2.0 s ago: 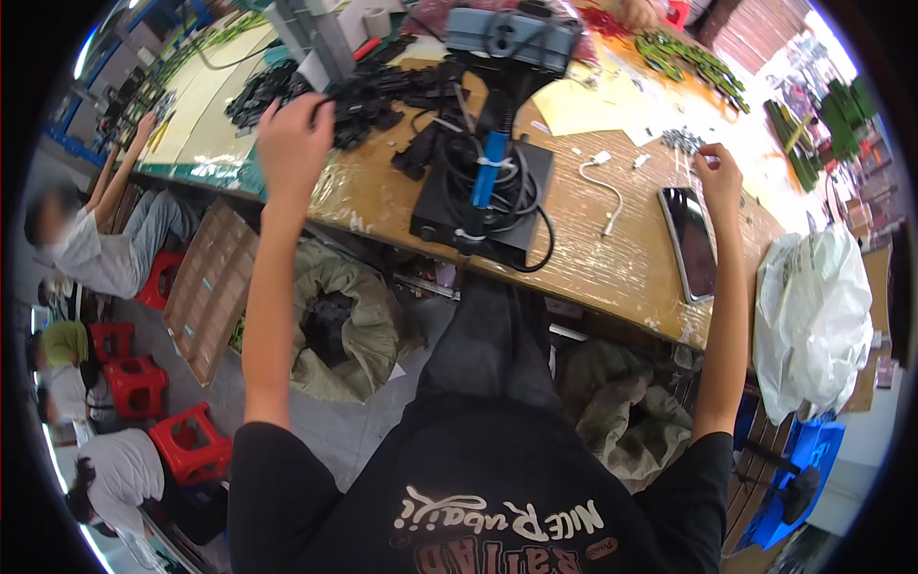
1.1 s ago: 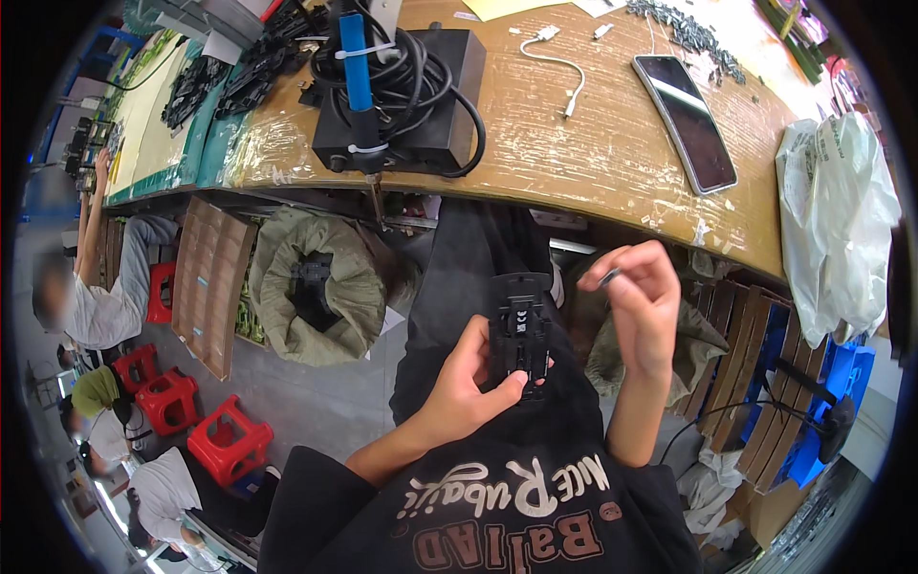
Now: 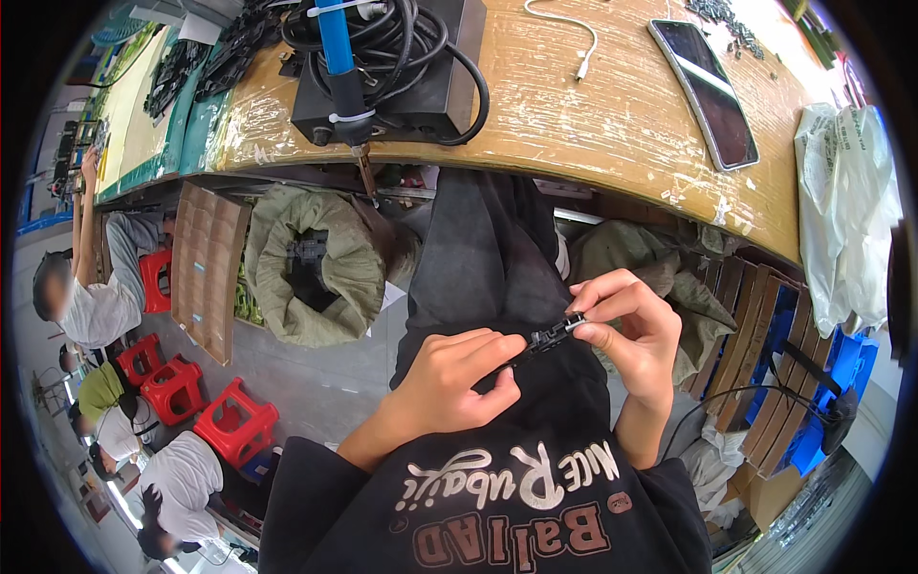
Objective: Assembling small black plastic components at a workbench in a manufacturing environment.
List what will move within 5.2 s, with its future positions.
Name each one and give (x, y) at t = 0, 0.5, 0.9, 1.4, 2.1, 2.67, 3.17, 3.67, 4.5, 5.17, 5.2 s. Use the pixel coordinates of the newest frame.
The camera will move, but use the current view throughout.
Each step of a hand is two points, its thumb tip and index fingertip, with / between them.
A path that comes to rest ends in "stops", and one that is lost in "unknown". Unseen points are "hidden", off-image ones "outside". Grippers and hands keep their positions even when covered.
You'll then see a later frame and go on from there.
black plastic toy chassis: (528, 349) (522, 378) (433, 382) (405, 295) (403, 282) (399, 277) (398, 274) (396, 274) (493, 271) (674, 333) (685, 333)
small gray plastic insert: (574, 323) (570, 353) hidden hidden hidden hidden hidden hidden hidden hidden hidden
left hand: (504, 369)/(517, 346) (515, 395)/(519, 355) (440, 374)/(487, 368) (407, 253)/(395, 246) (405, 232)/(391, 224) (404, 228)/(392, 219) (412, 242)/(395, 213) (411, 237)/(391, 213) (485, 281)/(465, 248) (325, 248)/(325, 239) (327, 250)/(326, 240)
right hand: (575, 332)/(590, 322) (575, 358)/(589, 345) (494, 376)/(502, 362) (442, 348)/(430, 300) (436, 332)/(432, 288) (434, 329)/(427, 286) (431, 323)/(426, 283) (430, 322)/(427, 278) (513, 308)/(513, 284) (667, 333)/(669, 334) (669, 333)/(672, 335)

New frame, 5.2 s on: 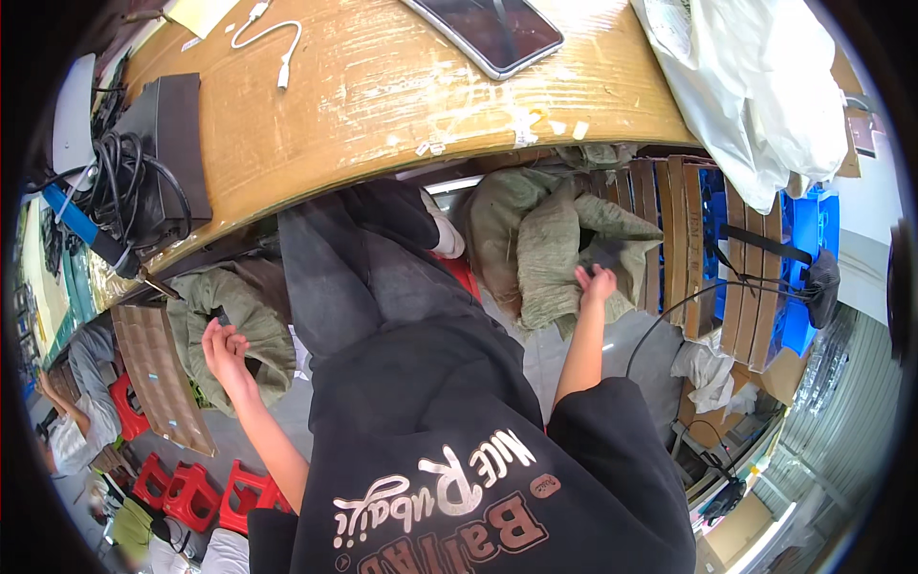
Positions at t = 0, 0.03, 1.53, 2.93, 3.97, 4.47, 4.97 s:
black plastic toy chassis: hidden hidden (77, 222) (302, 405) (337, 396) (327, 397) (325, 394)
small gray plastic insert: hidden hidden outside (296, 355) (340, 364) (322, 373) (318, 373)
left hand: (214, 329)/(213, 320) (216, 330)/(215, 320) (78, 234)/(64, 229) (248, 363)/(371, 415) (345, 384)/(390, 410) (337, 387)/(374, 413) (333, 388)/(380, 409)
right hand: (590, 262)/(595, 261) (593, 261)/(599, 261) outside (305, 360)/(286, 331) (350, 364)/(344, 352) (331, 374)/(323, 363) (326, 370)/(319, 361)

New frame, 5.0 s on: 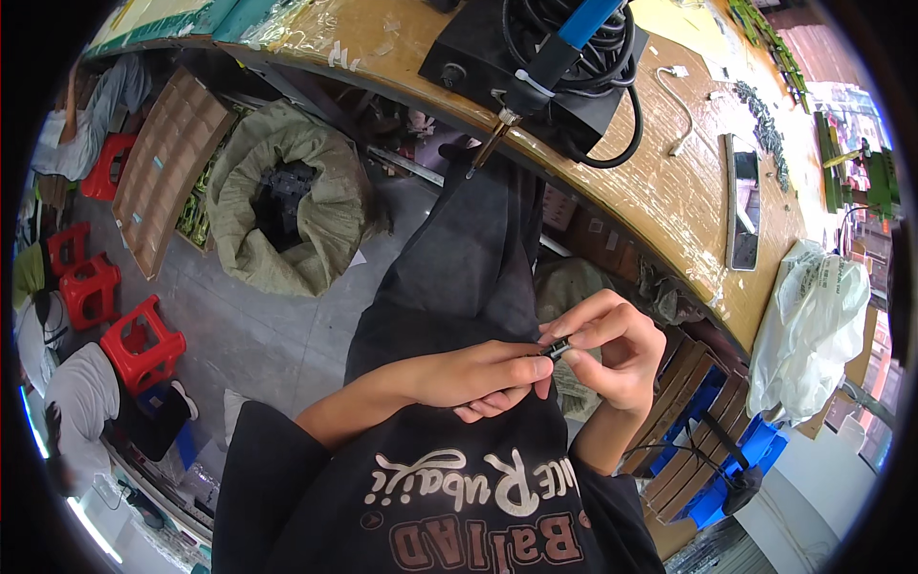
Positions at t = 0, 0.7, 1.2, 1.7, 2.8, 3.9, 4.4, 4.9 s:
black plastic toy chassis: (522, 363) (528, 359) (530, 358) (530, 361) (519, 382) (491, 357) (461, 308) (460, 258)
left hand: (543, 364)/(539, 399) (551, 357)/(537, 392) (553, 356)/(539, 391) (553, 355)/(536, 391) (554, 360)/(542, 405) (512, 340)/(536, 337) (488, 278)/(498, 262) (472, 212)/(467, 202)
right hand: (568, 351)/(582, 344) (571, 344)/(586, 338) (574, 344)/(587, 337) (575, 345)/(589, 344) (583, 353)/(592, 349) (549, 323)/(574, 316) (522, 270)/(538, 242) (490, 305)/(494, 269)

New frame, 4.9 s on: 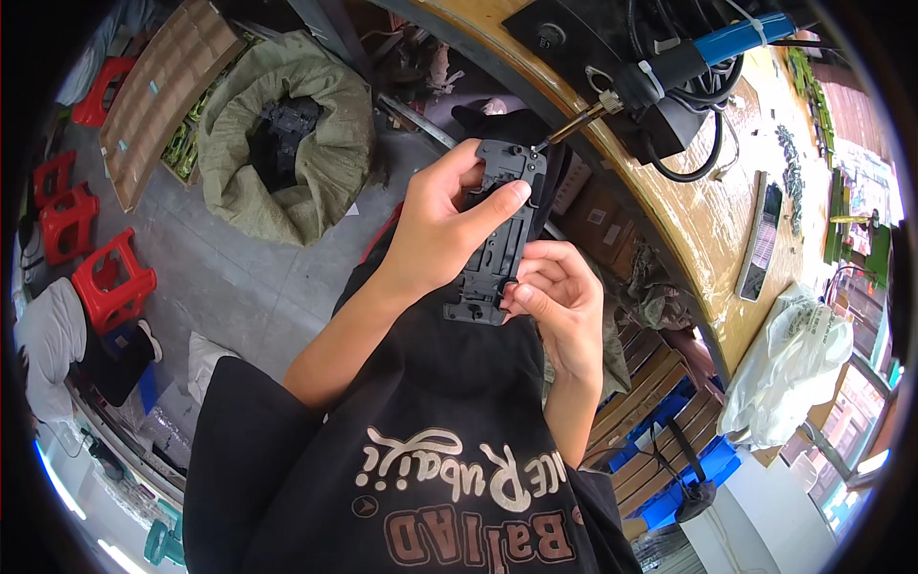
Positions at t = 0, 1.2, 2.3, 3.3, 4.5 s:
black plastic toy chassis: (495, 234) (494, 223) (507, 258) hidden hidden
left hand: (524, 188)/(517, 175) (520, 215)/(509, 177) (526, 261)/(537, 216) (258, 61)/(260, 41) unknown
right hand: (517, 289)/(524, 251) (505, 298)/(523, 240) (509, 314)/(521, 271) (602, 364)/(608, 364) (789, 227)/(791, 220)

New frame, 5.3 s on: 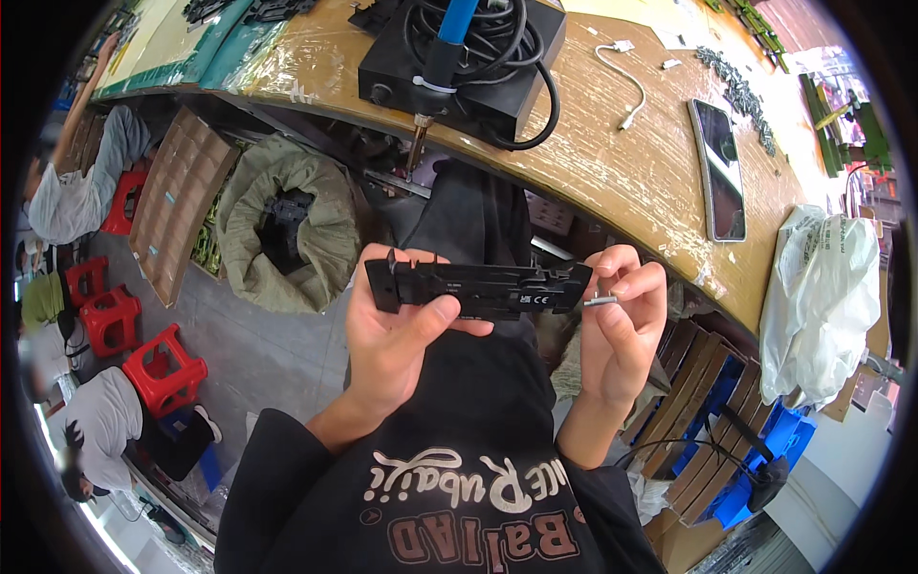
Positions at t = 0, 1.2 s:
black plastic toy chassis: (480, 287) (471, 311)
small gray plastic insert: (601, 301) (574, 296)
left hand: (449, 304)/(419, 267) (449, 328)/(407, 298)
right hand: (596, 312)/(623, 294) (575, 301)/(604, 288)

